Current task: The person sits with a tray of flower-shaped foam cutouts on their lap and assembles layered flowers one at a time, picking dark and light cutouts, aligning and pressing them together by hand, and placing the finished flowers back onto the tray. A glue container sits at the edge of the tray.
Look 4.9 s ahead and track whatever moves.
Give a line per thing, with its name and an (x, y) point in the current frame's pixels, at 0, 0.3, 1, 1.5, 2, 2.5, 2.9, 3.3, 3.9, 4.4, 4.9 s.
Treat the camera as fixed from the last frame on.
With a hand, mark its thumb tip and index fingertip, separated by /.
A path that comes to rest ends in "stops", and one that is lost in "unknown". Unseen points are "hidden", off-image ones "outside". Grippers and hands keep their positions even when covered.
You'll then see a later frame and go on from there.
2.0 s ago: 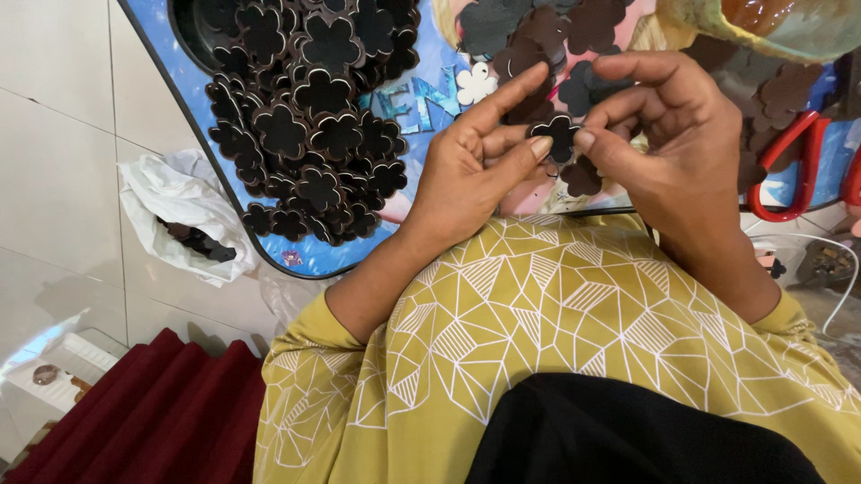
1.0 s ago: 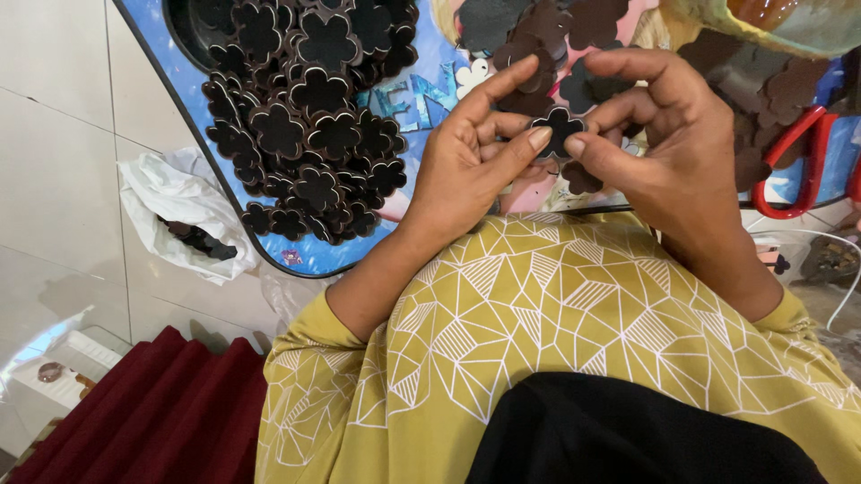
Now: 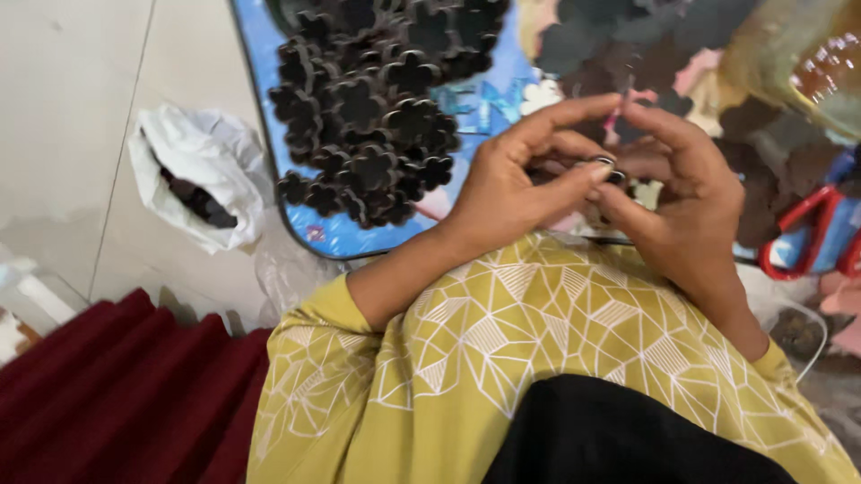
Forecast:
small black-and-white flower cutout: hidden hidden hidden hidden hidden hidden hidden hidden (551, 163) (558, 175) (561, 180)
left hand: (597, 174)/(601, 106) (577, 181)/(593, 98) (493, 141)/(498, 99) (515, 154)/(524, 107) (517, 151)/(525, 106) (523, 150)/(530, 103) (523, 156)/(526, 108) (527, 161)/(526, 132) (532, 153)/(532, 142) (551, 166)/(561, 119) (548, 168)/(558, 121)
right hand: (593, 192)/(634, 113) (592, 194)/(638, 102) (748, 183)/(811, 93) (737, 122)/(831, 45) (744, 120)/(817, 73) (765, 140)/(808, 112) (809, 196)/(812, 163) (776, 271)/(738, 178) (642, 228)/(659, 169) (592, 211)/(572, 181) (583, 215)/(563, 186)

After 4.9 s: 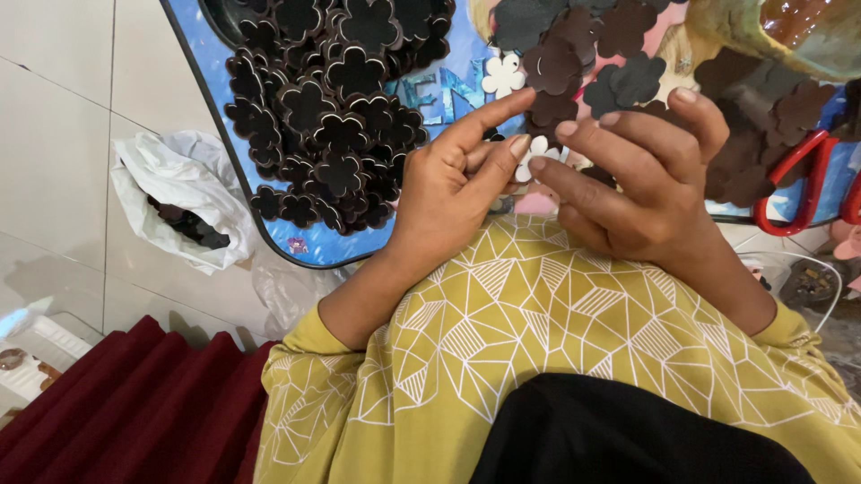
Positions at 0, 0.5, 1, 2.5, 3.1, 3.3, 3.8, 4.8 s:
small black-and-white flower cutout: (537, 159) (535, 184) (547, 253) (531, 285) (518, 265) (537, 259) (542, 295) (546, 287)
left hand: (521, 148)/(526, 97) (519, 173)/(526, 118) (534, 236)/(549, 184) (514, 303)/(509, 274) (502, 281)/(496, 255) (510, 273)/(509, 246) (514, 282)/(523, 257) (518, 281)/(524, 253)
right hand: (564, 191)/(540, 165) (590, 216)/(576, 190) (573, 248)/(589, 259) (552, 286)/(564, 244) (538, 269)/(550, 224) (564, 260)/(591, 216) (560, 295)/(569, 332) (570, 279)/(618, 309)

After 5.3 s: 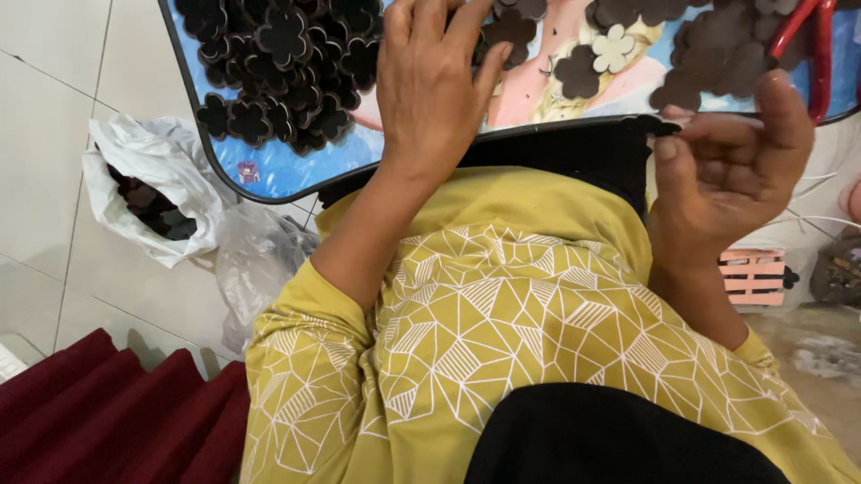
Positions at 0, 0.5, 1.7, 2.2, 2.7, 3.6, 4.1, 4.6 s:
small black-and-white flower cutout: (655, 128) (614, 134) (512, 181) (510, 181) (507, 175) stops
brown flower cutout: hidden (545, 48) (509, 183) stops
left hand: (500, 50)/outside (521, 61)/(514, 48) (489, 178)/(509, 140) (488, 174)/(500, 127) (494, 184)/(492, 119) stops
right hand: (669, 149)/(766, 100) (641, 139)/(720, 79) (536, 174)/(553, 94) (531, 171)/(552, 93) (531, 168)/(553, 96) (533, 175)/(550, 105) (520, 181)/(540, 103) (518, 180)/(539, 104)

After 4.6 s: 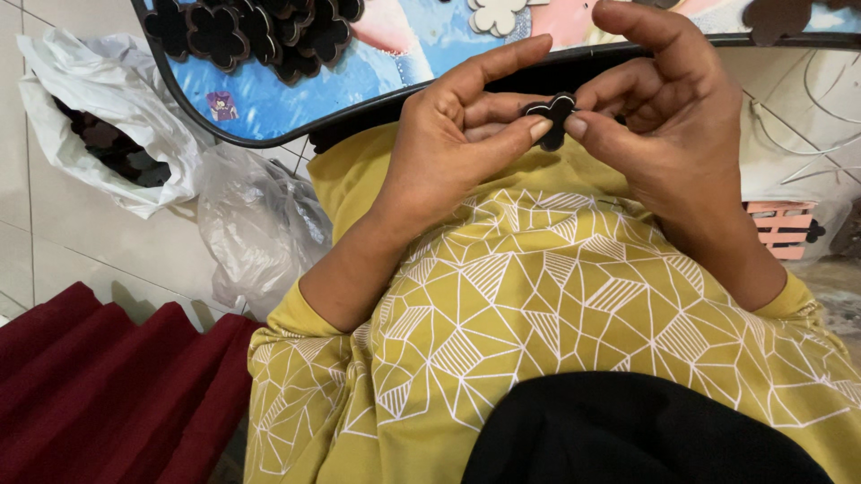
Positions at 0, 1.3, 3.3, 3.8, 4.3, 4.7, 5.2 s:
left hand: (534, 128)/(538, 44) (546, 123)/(541, 53) (471, 1)/outside outside outside outside outside

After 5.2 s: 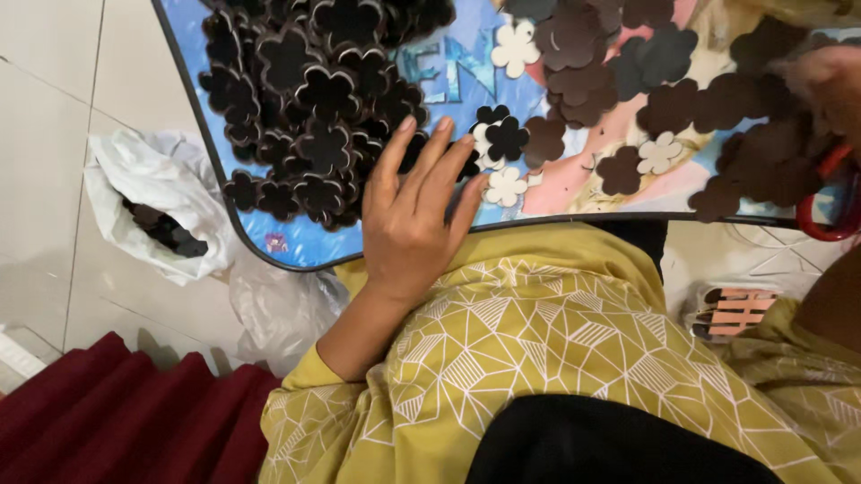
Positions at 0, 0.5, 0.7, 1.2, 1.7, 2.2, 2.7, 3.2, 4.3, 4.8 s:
small black-and-white flower cutout: hidden hidden hidden hidden hidden (546, 269) (555, 260) (552, 267) (558, 269) (582, 268)
left hand: (478, 177)/(464, 141) (518, 173)/(517, 136) (518, 172)/(514, 131) (511, 198)/(505, 179) (515, 217)/(516, 205) (530, 288)/(542, 291) (535, 272)/(534, 209) (535, 279)/(538, 219) (533, 272)/(543, 220) (540, 238)/(545, 205)

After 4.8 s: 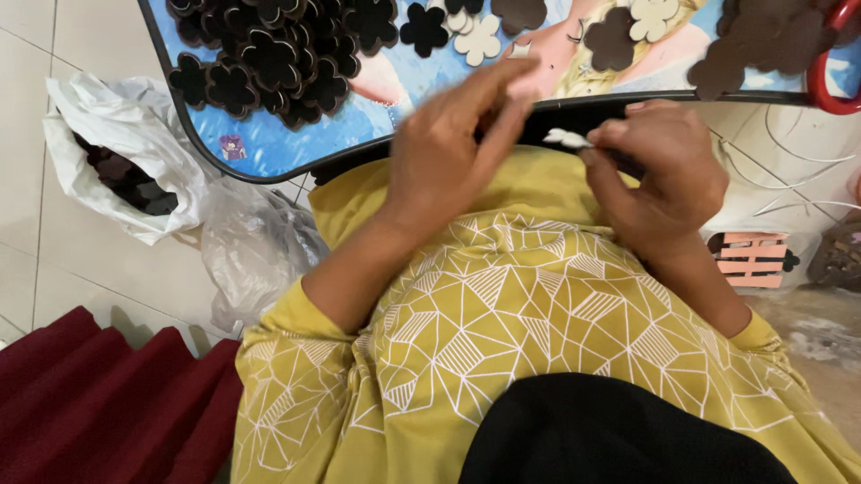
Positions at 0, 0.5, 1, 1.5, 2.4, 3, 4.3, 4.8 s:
small black-and-white flower cutout: (568, 138) (602, 134) (572, 163) (599, 131) (550, 159) (551, 157) (546, 151) (546, 151)
brown flower cutout: (519, 12) (535, 14) (536, 143) (546, 146) (546, 161) stops
left hand: (519, 104)/(523, 58) (523, 27)/(510, 20) (513, 142)/(524, 87) (515, 143)/(527, 80) (521, 150)/(532, 85) (540, 163)/(530, 81) (537, 155)/(518, 66) (534, 152)/(515, 65)
right hand: (590, 142)/(613, 130) (632, 133)/(671, 93) (605, 157)/(627, 110) (627, 122)/(653, 80) (579, 150)/(589, 84) (576, 150)/(584, 85) (569, 147)/(584, 83) (569, 144)/(585, 77)

